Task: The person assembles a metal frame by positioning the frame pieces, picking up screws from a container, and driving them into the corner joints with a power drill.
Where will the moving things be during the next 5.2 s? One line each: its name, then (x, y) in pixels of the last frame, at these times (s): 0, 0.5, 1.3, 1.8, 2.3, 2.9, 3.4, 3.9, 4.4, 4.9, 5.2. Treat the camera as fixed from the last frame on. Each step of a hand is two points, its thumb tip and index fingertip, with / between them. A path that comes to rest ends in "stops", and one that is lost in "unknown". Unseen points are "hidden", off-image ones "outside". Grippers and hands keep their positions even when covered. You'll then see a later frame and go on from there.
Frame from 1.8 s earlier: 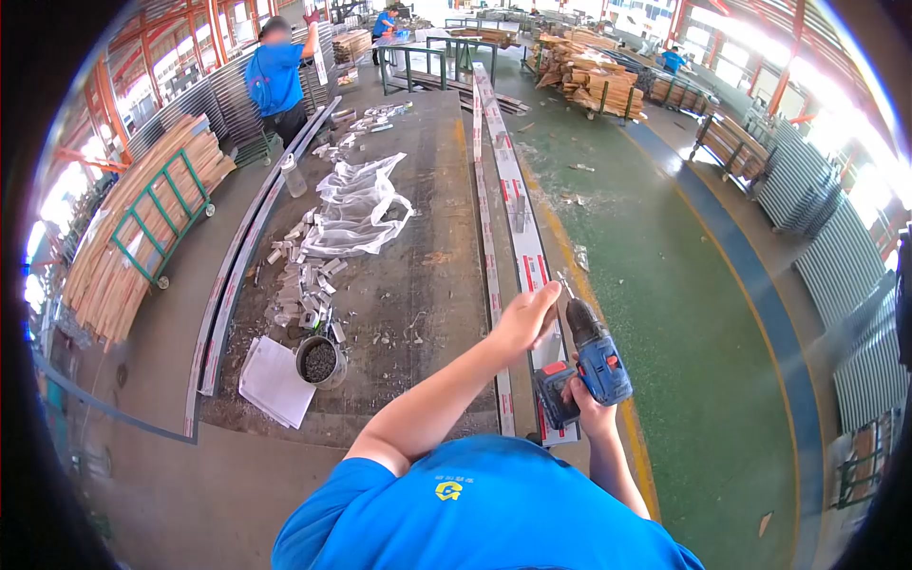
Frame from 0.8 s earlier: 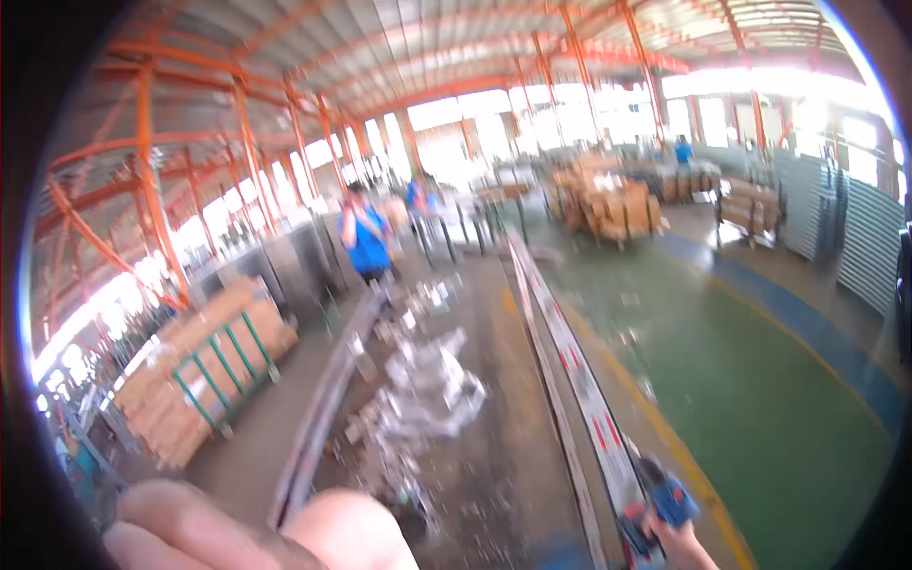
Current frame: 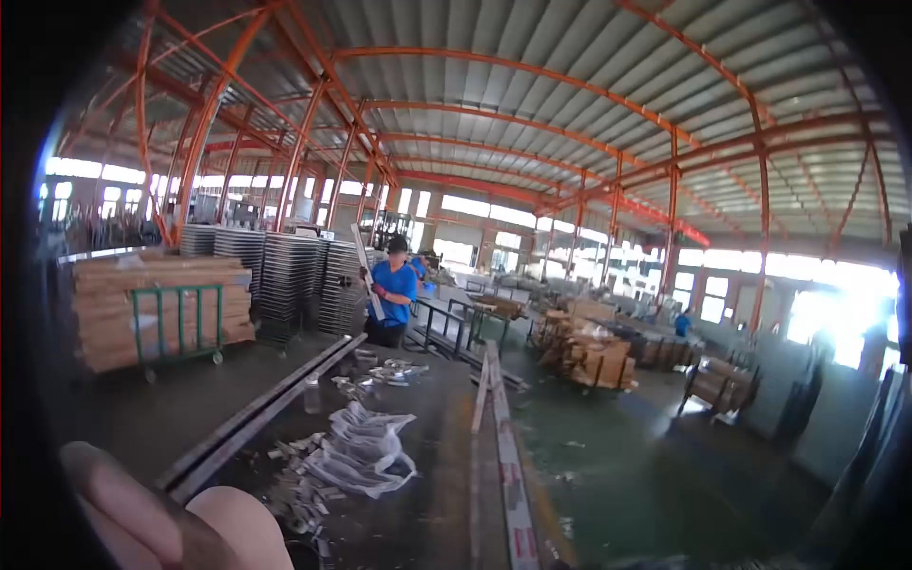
left hand: (243, 293)/(264, 242) (263, 365)/(270, 321) (324, 442)/(332, 384) (521, 500)/(520, 505) outside outside stops
right hand: (603, 559)/(600, 552) outside outside outside outside outside outside outside outside (554, 562)/(552, 549) outside

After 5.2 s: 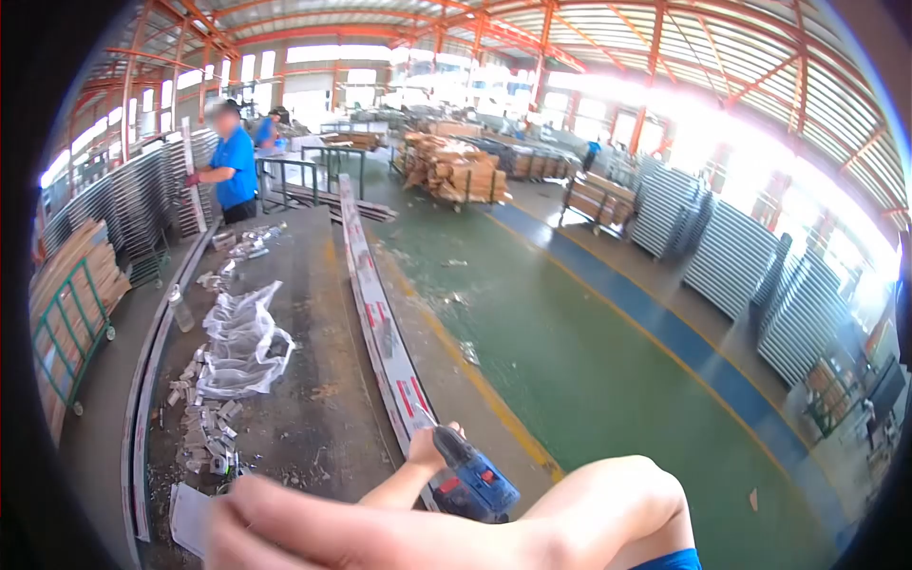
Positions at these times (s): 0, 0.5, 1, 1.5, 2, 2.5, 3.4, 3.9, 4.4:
blue and black cordless drill: (476, 480) (476, 480) (476, 480) (457, 481) stops
right hand: outside (351, 561)/(346, 552) (404, 515)/(354, 469) (434, 454)/(466, 403) (429, 475)/(468, 422) (451, 465)/(471, 425) (449, 467)/(467, 431) unknown

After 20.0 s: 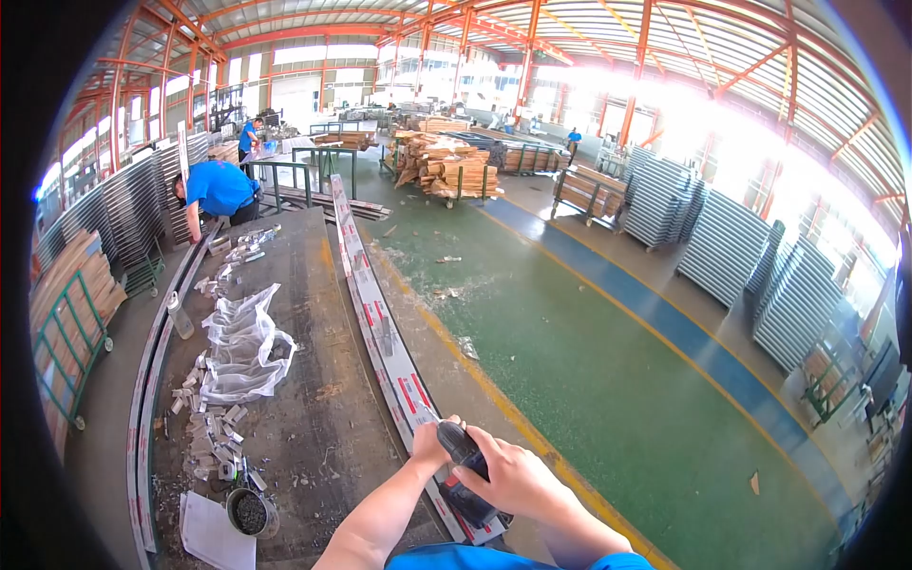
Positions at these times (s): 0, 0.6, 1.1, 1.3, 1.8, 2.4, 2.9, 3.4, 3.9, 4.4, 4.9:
blue and black cordless drill: (469, 467) (481, 467) (488, 469) (491, 469) (494, 465) (492, 466) (490, 467) (489, 468) (488, 468) (488, 467) (510, 430)
left hand: (464, 430)/(456, 430) (467, 427)/(461, 430) (467, 431)/(461, 433) (469, 431)/(463, 433) (471, 428)/(465, 431) (471, 429)/(465, 432) (471, 430)/(464, 432) (470, 427)/(461, 431) (471, 429)/(463, 431) (469, 429)/(462, 432) (461, 397)/(451, 402)
right hand: (461, 471)/(472, 431) (486, 512)/(489, 459) (520, 505)/(485, 466) (529, 501)/(492, 453) (529, 495)/(492, 447) (527, 499)/(491, 450) (525, 501)/(488, 453) (526, 501)/(488, 454) (525, 501)/(487, 454) (522, 499)/(485, 454) (525, 455)/(501, 421)

